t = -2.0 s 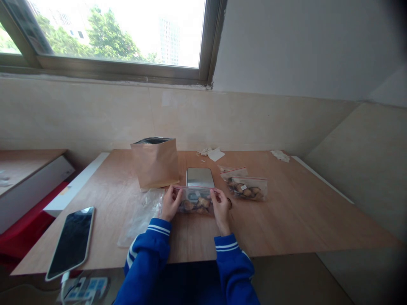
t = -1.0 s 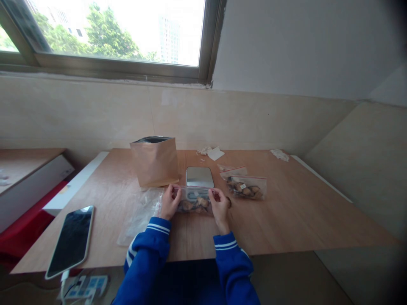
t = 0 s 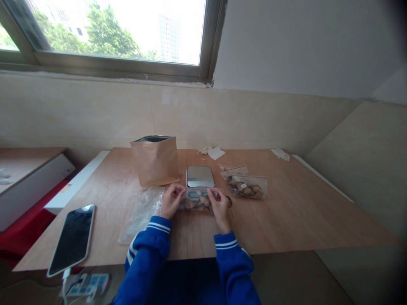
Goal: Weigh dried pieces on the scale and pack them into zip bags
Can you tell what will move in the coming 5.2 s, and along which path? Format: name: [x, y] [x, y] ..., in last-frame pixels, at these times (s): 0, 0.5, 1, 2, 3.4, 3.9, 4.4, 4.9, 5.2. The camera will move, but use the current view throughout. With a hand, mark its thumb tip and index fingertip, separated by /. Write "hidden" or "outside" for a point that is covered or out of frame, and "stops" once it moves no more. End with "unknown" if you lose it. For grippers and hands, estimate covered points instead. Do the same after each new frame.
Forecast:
left hand: [185, 190]/[184, 190] [183, 188]/[183, 188] [185, 189]/[185, 189] [187, 191]/[187, 191] [190, 193]/[190, 192] [191, 194]/[190, 195] [194, 196]/[193, 197] stops
right hand: [210, 190]/[209, 190] [209, 190]/[207, 190] [210, 190]/[208, 191] [207, 191]/[206, 192] [204, 193]/[203, 195] [201, 196]/[201, 197] [198, 197]/[195, 197] stops

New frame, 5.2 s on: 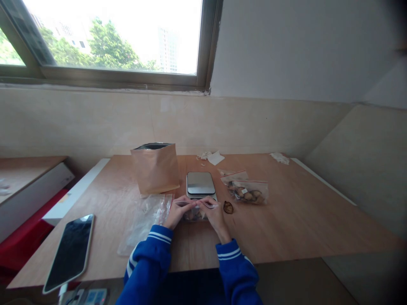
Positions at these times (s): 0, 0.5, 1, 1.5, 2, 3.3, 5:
filled clear zip bag: [195, 213] [196, 210] [194, 210] [237, 198] [257, 203] stops
brown kraft paper pouch: [156, 169] [156, 169] [156, 169] [156, 169] [156, 169] [156, 169] [164, 193]
left hand: [196, 203]/[194, 206] [193, 198]/[195, 206] [176, 190]/[190, 200] [182, 192]/[191, 200] [179, 192]/[183, 198] [182, 192]/[185, 200] [152, 204]/[152, 202]
right hand: [198, 201]/[197, 204] [203, 197]/[201, 200] [211, 195]/[205, 202] [259, 183]/[249, 192] [252, 197]/[265, 190] [216, 199]/[211, 191] [166, 214]/[154, 213]

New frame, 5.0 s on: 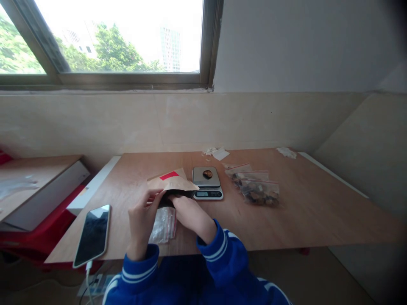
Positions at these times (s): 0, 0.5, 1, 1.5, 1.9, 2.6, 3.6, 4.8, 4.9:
pale and dark dried peel pieces: hidden hidden hidden hidden [184, 189] [209, 180] [199, 176] stops
left hand: [162, 193]/[161, 192] [169, 197]/[169, 197] [172, 194]/[171, 193] [170, 189]/[168, 187] [170, 186]/[167, 184] [157, 178]/[155, 177] [162, 182]/[160, 180] [168, 193]/[168, 191] [167, 192]/[168, 190]

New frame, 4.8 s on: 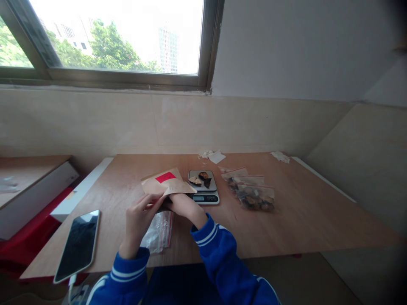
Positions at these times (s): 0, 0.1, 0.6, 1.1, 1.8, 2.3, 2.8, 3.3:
left hand: [163, 199]/[163, 197] [163, 198]/[163, 196] [162, 191]/[161, 190] [164, 193]/[163, 191] [169, 205]/[169, 202] [166, 199]/[166, 196] [165, 198]/[166, 195] [159, 196]/[160, 193]

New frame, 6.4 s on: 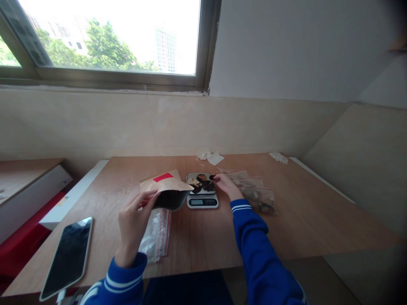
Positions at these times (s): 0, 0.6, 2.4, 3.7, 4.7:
brown kraft paper pouch: [166, 186] [167, 188] [165, 187] [156, 176] [155, 169]
left hand: [158, 197]/[157, 193] [158, 198]/[156, 194] [159, 203]/[159, 198] [130, 165]/[133, 164] [169, 221]/[162, 225]
right hand: [215, 173]/[218, 173] [212, 170]/[210, 169] [168, 206]/[158, 203] [196, 170]/[194, 169] [228, 206]/[221, 205]

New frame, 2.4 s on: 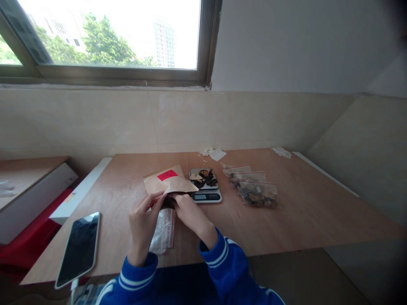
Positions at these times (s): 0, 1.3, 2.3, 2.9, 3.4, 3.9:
brown kraft paper pouch: [169, 182] [160, 172] [158, 165] stops
clear zip bag with red seal: hidden hidden [157, 220] [182, 200] [185, 196] [182, 196]
left hand: [164, 197]/[164, 193] [134, 161]/[137, 161] [173, 215]/[167, 219] [190, 204]/[188, 208] [178, 187]/[176, 197] [173, 187]/[173, 199]
right hand: [173, 201]/[163, 198] [199, 166]/[197, 165] [231, 201]/[225, 199] [186, 207]/[184, 204] [212, 189]/[208, 183] [210, 183]/[207, 180]

